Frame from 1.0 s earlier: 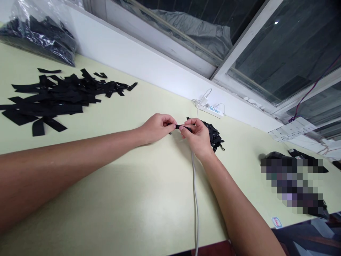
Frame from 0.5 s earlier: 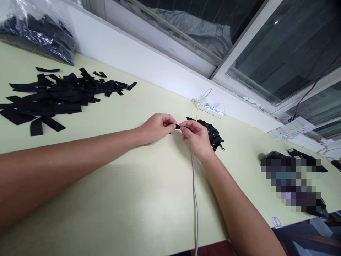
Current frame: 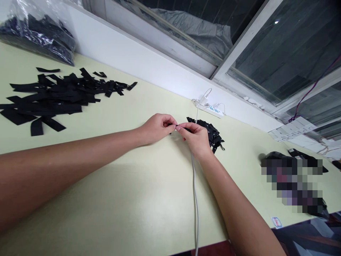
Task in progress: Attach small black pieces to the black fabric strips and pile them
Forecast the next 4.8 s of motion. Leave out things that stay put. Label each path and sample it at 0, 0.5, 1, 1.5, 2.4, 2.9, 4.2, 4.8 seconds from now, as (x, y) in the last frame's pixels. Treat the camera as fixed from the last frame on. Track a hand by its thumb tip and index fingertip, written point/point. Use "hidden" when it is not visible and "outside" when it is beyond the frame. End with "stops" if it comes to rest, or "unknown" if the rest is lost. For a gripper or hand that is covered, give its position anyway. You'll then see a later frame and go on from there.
black fabric strip: (181, 128) (180, 126) (184, 121) (184, 121) (181, 124) (182, 129) stops
left hand: (177, 128)/(176, 129) (176, 126)/(176, 126) (169, 127)/(171, 126) (170, 133)/(171, 134) (172, 131)/(171, 131) (177, 126)/(176, 125) (179, 130)/(178, 127) (177, 132)/(175, 133)
right hand: (177, 128)/(178, 127) (180, 126)/(184, 126) (188, 122)/(192, 123) (187, 122)/(191, 123) (183, 124)/(187, 124) (177, 128)/(180, 126) (179, 129)/(180, 128) (178, 131)/(180, 130)

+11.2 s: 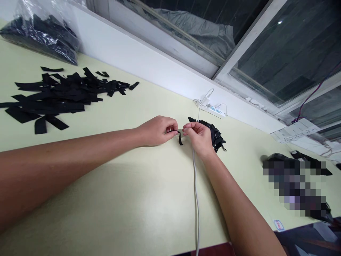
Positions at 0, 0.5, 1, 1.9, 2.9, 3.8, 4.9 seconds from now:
black fabric strip: (134, 85) (134, 85) (134, 85) (134, 85) (134, 85) (134, 85) (179, 128)
left hand: (176, 133)/(175, 134) (177, 133)/(175, 134) (177, 133)/(176, 134) (175, 129)/(175, 130) (175, 126)/(177, 124) (134, 93)/(134, 86) (178, 124)/(176, 127)
right hand: (185, 129)/(185, 128) (187, 122)/(189, 128) (183, 124)/(181, 126) (188, 120)/(180, 129) (220, 126)/(222, 125) (187, 127)/(189, 131) (175, 131)/(174, 122)

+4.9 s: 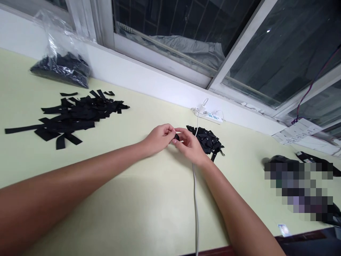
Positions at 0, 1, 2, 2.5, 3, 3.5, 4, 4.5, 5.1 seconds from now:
black fabric strip: (177, 137) (176, 134) (171, 139) (172, 138) (172, 138) (176, 139) (168, 140) stops
pile of black fabric strips: (77, 116) (77, 116) (82, 124) (68, 123) (86, 119) (75, 120) stops
left hand: (176, 133)/(175, 136) (172, 130)/(172, 129) (121, 105)/(127, 103) (59, 107)/(67, 98) (84, 111)/(57, 93) (175, 142)/(177, 141) (168, 142)/(170, 143) (165, 144)/(167, 144) (164, 141)/(166, 145)
right hand: (173, 140)/(172, 132) (178, 137)/(180, 140) (175, 140)/(177, 143) (177, 140)/(178, 143) (176, 140)/(178, 142) (175, 139)/(176, 141) (171, 142)/(171, 144) (171, 145)/(165, 147) (169, 144)/(164, 144)

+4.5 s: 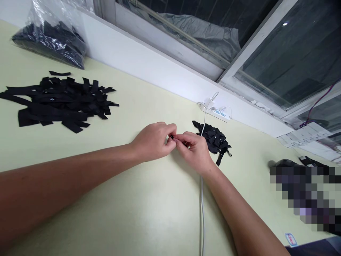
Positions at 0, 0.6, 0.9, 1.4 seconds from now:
left hand: (170, 140)/(172, 140) (169, 136)/(171, 141) (172, 134)/(175, 137) (174, 131)/(174, 135)
right hand: (176, 142)/(170, 143) (175, 140)/(169, 140) (176, 136)/(174, 137) (178, 136)/(178, 140)

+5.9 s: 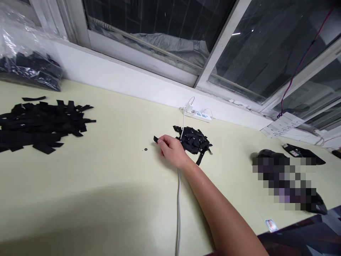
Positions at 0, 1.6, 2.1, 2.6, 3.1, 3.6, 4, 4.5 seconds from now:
black fabric strip: (156, 139) (158, 138) (159, 138) (161, 135) (163, 135) (162, 135) (165, 142) (163, 143)
right hand: (159, 141)/(158, 147) (159, 138)/(159, 144) (158, 138)/(160, 142) (160, 137)/(162, 138) (162, 137)/(164, 137) (161, 139)/(164, 137) (161, 137)/(160, 137) (160, 142)/(159, 138)

